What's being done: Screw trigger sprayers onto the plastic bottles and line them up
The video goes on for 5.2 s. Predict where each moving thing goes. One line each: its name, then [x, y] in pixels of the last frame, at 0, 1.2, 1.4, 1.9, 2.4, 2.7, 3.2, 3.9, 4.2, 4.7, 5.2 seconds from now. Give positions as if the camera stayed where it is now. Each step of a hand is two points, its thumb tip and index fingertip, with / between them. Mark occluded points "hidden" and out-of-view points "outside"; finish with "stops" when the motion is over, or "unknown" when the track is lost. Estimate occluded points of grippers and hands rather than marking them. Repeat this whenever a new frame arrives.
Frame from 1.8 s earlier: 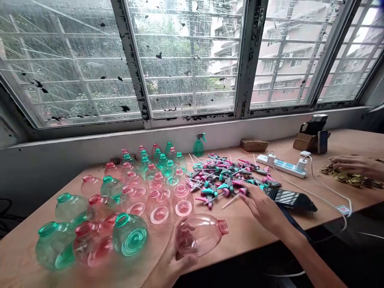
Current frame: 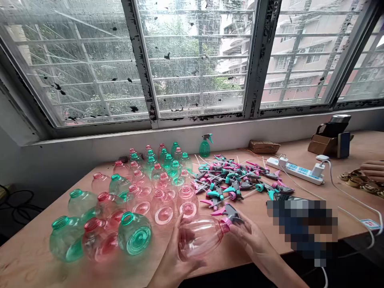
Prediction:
pink plastic bottle: [201, 237] [210, 237] stops
pink and gray trigger sprayer: [232, 216] [248, 226] [247, 224] [249, 226] [250, 228] [249, 231] [249, 233] [249, 227] stops
right hand: [234, 220]/[232, 201] [235, 233]/[231, 224] [235, 229]/[234, 229] [235, 233]/[232, 227] [233, 235]/[231, 229] [231, 238]/[231, 233] [230, 239]/[231, 233] [232, 233]/[232, 236] [230, 235]/[231, 231] [229, 238]/[231, 236] [231, 234]/[231, 232]

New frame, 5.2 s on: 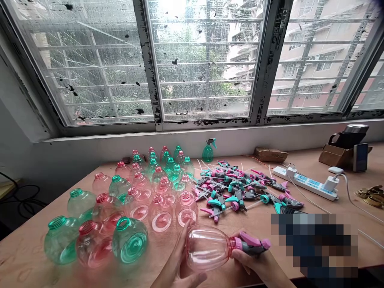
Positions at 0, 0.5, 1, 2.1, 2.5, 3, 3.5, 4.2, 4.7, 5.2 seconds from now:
right hand: [231, 250]/[232, 247] [233, 249]/[231, 245] [234, 247]/[232, 245] [232, 250]/[230, 245] [235, 246]/[232, 243] stops

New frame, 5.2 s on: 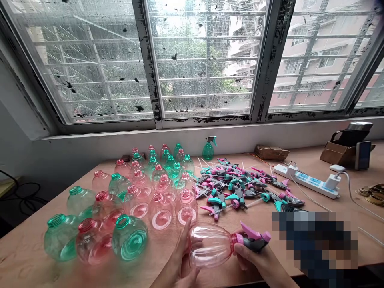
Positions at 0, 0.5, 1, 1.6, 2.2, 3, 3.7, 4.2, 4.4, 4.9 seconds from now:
left hand: [196, 266]/[184, 220] [199, 271]/[186, 221] [199, 276]/[185, 221] [200, 275]/[188, 220] [199, 265]/[186, 218] [199, 270]/[187, 221] [201, 273]/[185, 219] [199, 271]/[187, 221] [199, 268]/[186, 220] [198, 264]/[184, 219]

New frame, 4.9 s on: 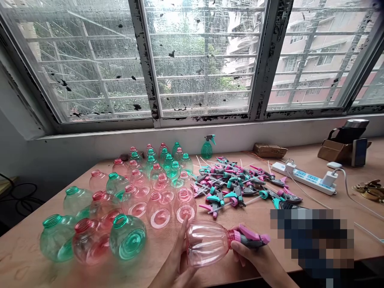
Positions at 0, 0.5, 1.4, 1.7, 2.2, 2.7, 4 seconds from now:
left hand: [197, 263]/[183, 218] [199, 265]/[184, 218] [200, 264]/[186, 218] [197, 265]/[184, 218] [200, 269]/[186, 218] [200, 270]/[186, 219] [198, 267]/[189, 221]
right hand: [231, 242]/[230, 242] [232, 240]/[232, 241] [233, 244]/[229, 238] [232, 243]/[232, 242] [231, 243]/[232, 244] [232, 245]/[231, 242] [235, 250]/[234, 251]

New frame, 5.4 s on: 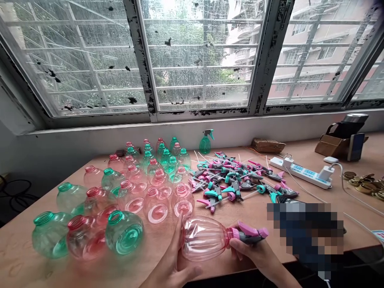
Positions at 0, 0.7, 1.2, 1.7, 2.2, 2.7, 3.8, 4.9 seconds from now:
pink plastic bottle: [205, 238] [206, 236] [205, 236] [204, 237] [204, 237] [203, 244] [203, 241] [235, 193]
pink and gray trigger sprayer: [250, 234] [249, 233] [248, 234] [247, 234] [249, 233] [249, 235] [250, 240] [266, 180]
left hand: [196, 262]/[181, 214] [192, 256]/[183, 216] [192, 257]/[183, 217] [194, 260]/[184, 216] [191, 256]/[185, 216] [195, 271]/[183, 214] [192, 262]/[184, 219] [202, 268]/[181, 215]
right hand: [229, 240]/[231, 241] [229, 237]/[231, 237] [228, 239]/[231, 239] [229, 243]/[231, 243] [230, 240]/[228, 237] [230, 243]/[230, 246] [230, 248]/[231, 253] [256, 185]/[263, 194]

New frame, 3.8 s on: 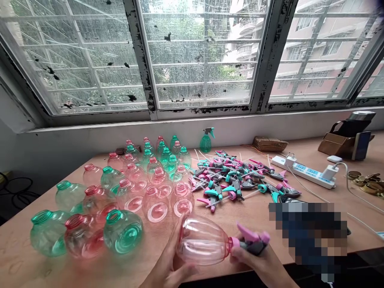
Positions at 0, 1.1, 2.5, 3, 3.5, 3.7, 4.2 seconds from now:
pink plastic bottle: [203, 241] [236, 193] [216, 142] stops
pink and gray trigger sprayer: [251, 242] [269, 180] [215, 130] stops
pink plastic bottle: [182, 201] [182, 201] [182, 201] [182, 201] [182, 201] [193, 224] [195, 226]
pink and gray trigger sprayer: hidden hidden hidden hidden hidden [235, 191] [241, 183]
left hand: [191, 262]/[184, 219] [202, 269]/[180, 215] unknown
right hand: [230, 248]/[231, 254] [258, 185]/[265, 194] [217, 133]/[220, 132] [225, 137]/[226, 134] [234, 175]/[238, 175] [231, 194]/[234, 185] [235, 186]/[235, 169]

